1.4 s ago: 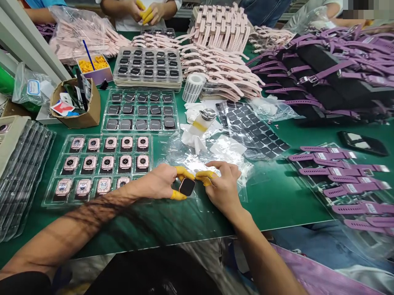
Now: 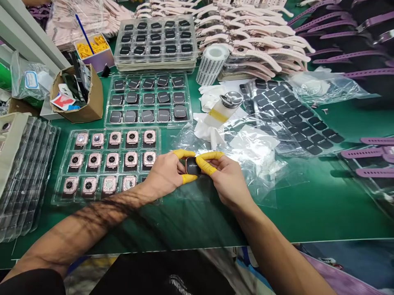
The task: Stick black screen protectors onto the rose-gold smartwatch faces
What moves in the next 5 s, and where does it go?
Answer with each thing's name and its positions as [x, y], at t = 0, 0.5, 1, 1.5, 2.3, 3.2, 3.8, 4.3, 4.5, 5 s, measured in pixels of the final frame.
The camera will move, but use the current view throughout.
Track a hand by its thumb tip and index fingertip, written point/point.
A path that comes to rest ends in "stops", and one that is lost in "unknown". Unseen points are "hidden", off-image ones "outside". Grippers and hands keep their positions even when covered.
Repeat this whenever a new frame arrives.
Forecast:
rose-gold smartwatch body: [192, 166] [192, 166] [171, 178] [148, 191] stops
rose-gold smartwatch body: [149, 159] [149, 159] [149, 159] [148, 159] [183, 132] [190, 146] [188, 151] [189, 149] [189, 149] [186, 142]
black screen protector: [193, 166] [192, 166] [168, 180] [148, 190] stops
small white cleaning wipe: [215, 138] [215, 138] [215, 138] [215, 138] [202, 131] [242, 138] [199, 158] [216, 137] [203, 137] [213, 138]
right hand: [194, 161]/[199, 159] [192, 162]/[198, 160] [202, 156]/[202, 154] [183, 170]/[183, 164] [203, 143]/[201, 130] [220, 131]/[227, 137] [192, 153]/[196, 157] [199, 140]/[201, 140] [199, 141]/[203, 141] [191, 165]/[195, 166]

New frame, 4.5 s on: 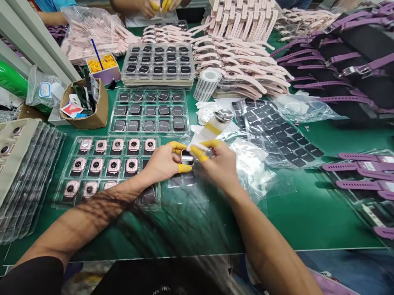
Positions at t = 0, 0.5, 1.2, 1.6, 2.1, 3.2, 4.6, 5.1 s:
rose-gold smartwatch body: [150, 145] [150, 145] [150, 145] [150, 145] [150, 145] [150, 145] [180, 162] [177, 153]
black screen protector: [190, 179] [190, 174] [178, 195] [193, 151] [190, 159] [185, 154] hidden hidden
small white cleaning wipe: [200, 147] [209, 149] [209, 149] hidden hidden hidden hidden [211, 151]
left hand: [191, 170]/[188, 153] [192, 166]/[185, 147] [190, 164]/[185, 145] [190, 166]/[187, 146] [191, 173]/[191, 155] [188, 157]/[186, 152] [189, 182]/[191, 160] [192, 165]/[179, 146]
right hand: [197, 150]/[200, 151] [189, 172]/[193, 174] [184, 198]/[183, 198] [197, 151]/[200, 147] [189, 161]/[195, 156] [199, 147]/[200, 148] [194, 165]/[189, 167] [203, 147]/[207, 148]

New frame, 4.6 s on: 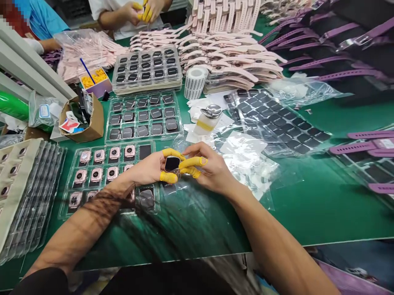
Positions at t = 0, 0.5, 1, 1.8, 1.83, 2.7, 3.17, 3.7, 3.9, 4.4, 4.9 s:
rose-gold smartwatch body: [172, 164] [170, 156] [177, 164] [165, 145] [165, 145] [163, 144] [164, 144] [164, 145] [163, 143] [181, 164] [182, 167]
black screen protector: [169, 188] [169, 188] [169, 188] [169, 188] [169, 188] [163, 205] [172, 181] [174, 203] [176, 215] [186, 164] [182, 166]
small white cleaning wipe: hidden [207, 149] [177, 155] [203, 146] stops
left hand: [181, 183]/[183, 161] [184, 166]/[171, 149] [188, 179]/[182, 156] [178, 158]/[167, 139] [178, 159]/[167, 139] [176, 155]/[164, 136] [177, 154]/[166, 136] [178, 156]/[166, 138] [177, 155]/[165, 137] [188, 177]/[186, 157] [186, 180]/[186, 161]
right hand: [186, 166]/[181, 168] [197, 146]/[202, 147] [180, 159]/[178, 159] [175, 177]/[178, 167] [173, 180]/[175, 171] [171, 197]/[169, 199] [186, 179]/[177, 184] unknown

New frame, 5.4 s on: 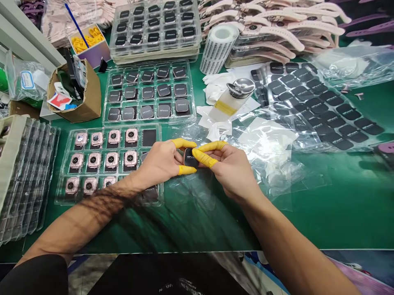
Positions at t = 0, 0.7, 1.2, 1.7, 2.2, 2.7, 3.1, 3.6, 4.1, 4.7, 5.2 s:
rose-gold smartwatch body: [190, 157] [148, 140] stops
rose-gold smartwatch body: [131, 135] [131, 135] [131, 135] [125, 138] [186, 152] [180, 146] [181, 146] [179, 155] [177, 155] [175, 139] [176, 140]
black screen protector: [191, 157] [148, 139] [146, 137] stops
small white cleaning wipe: [219, 131] [219, 131] [219, 131] [219, 131] [218, 132] [217, 134] [203, 153] [184, 158] [176, 159] hidden hidden
left hand: [195, 173]/[196, 150] [148, 129]/[145, 130] [139, 123]/[135, 122] [124, 139]/[129, 134] [202, 170]/[194, 143] [194, 168]/[185, 136] [196, 168]/[187, 138] [193, 170]/[190, 147] [191, 173]/[191, 150] [192, 159]/[175, 129] [192, 155]/[175, 132]
right hand: [191, 156]/[199, 151] [192, 155]/[186, 157] [191, 158]/[186, 162] [180, 168]/[178, 172] [201, 158]/[195, 159] [211, 139]/[220, 147] [197, 155]/[213, 157] [194, 150]/[194, 150] [189, 152]/[184, 152] [189, 179]/[185, 160] unknown

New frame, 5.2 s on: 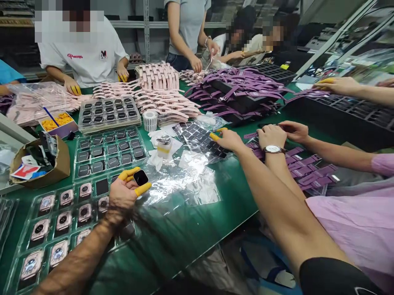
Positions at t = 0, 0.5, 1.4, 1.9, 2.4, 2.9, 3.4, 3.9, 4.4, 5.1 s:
rose-gold smartwatch body: [140, 178] [141, 178] [141, 179] [140, 179] [142, 178] [152, 188] [158, 194] stops
sheet of black screen protectors: [200, 139] [200, 139] [200, 139] [204, 140] [185, 165] [156, 202] [155, 199] stops
left hand: [152, 185]/[139, 173] [153, 186]/[139, 172] [153, 187]/[141, 172] [153, 186]/[139, 172] [154, 189]/[139, 172] [160, 197]/[150, 178] [163, 205]/[160, 187] stops

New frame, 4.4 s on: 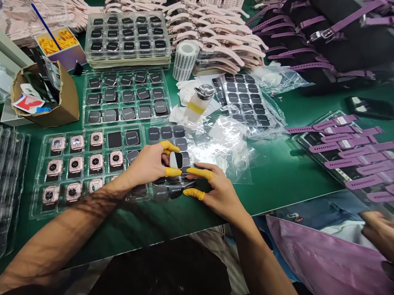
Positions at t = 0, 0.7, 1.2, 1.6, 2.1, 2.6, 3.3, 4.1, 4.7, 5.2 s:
rose-gold smartwatch body: [176, 160] [175, 161] [175, 161] [177, 158] [178, 159] [179, 160] [179, 160] [179, 159] [111, 141] [113, 141]
black screen protector: hidden [189, 190] [189, 185] [237, 224] [180, 159] [181, 158] [180, 158] [179, 158] [111, 140] [113, 139]
left hand: [179, 173]/[180, 155] [179, 173]/[179, 155] [180, 174]/[179, 156] [181, 173]/[181, 153] [187, 174]/[184, 152] [190, 174]/[185, 153] [189, 174]/[184, 152] [188, 177]/[185, 152] [113, 129]/[113, 133] [114, 166]/[115, 159]
right hand: [188, 189]/[187, 173] [191, 185]/[191, 183] [192, 183]/[189, 176] [231, 203]/[228, 204] [181, 159]/[185, 154] [180, 160]/[184, 154] [180, 158]/[184, 154] [178, 157]/[184, 144] [173, 162]/[171, 167] [176, 148]/[171, 150]

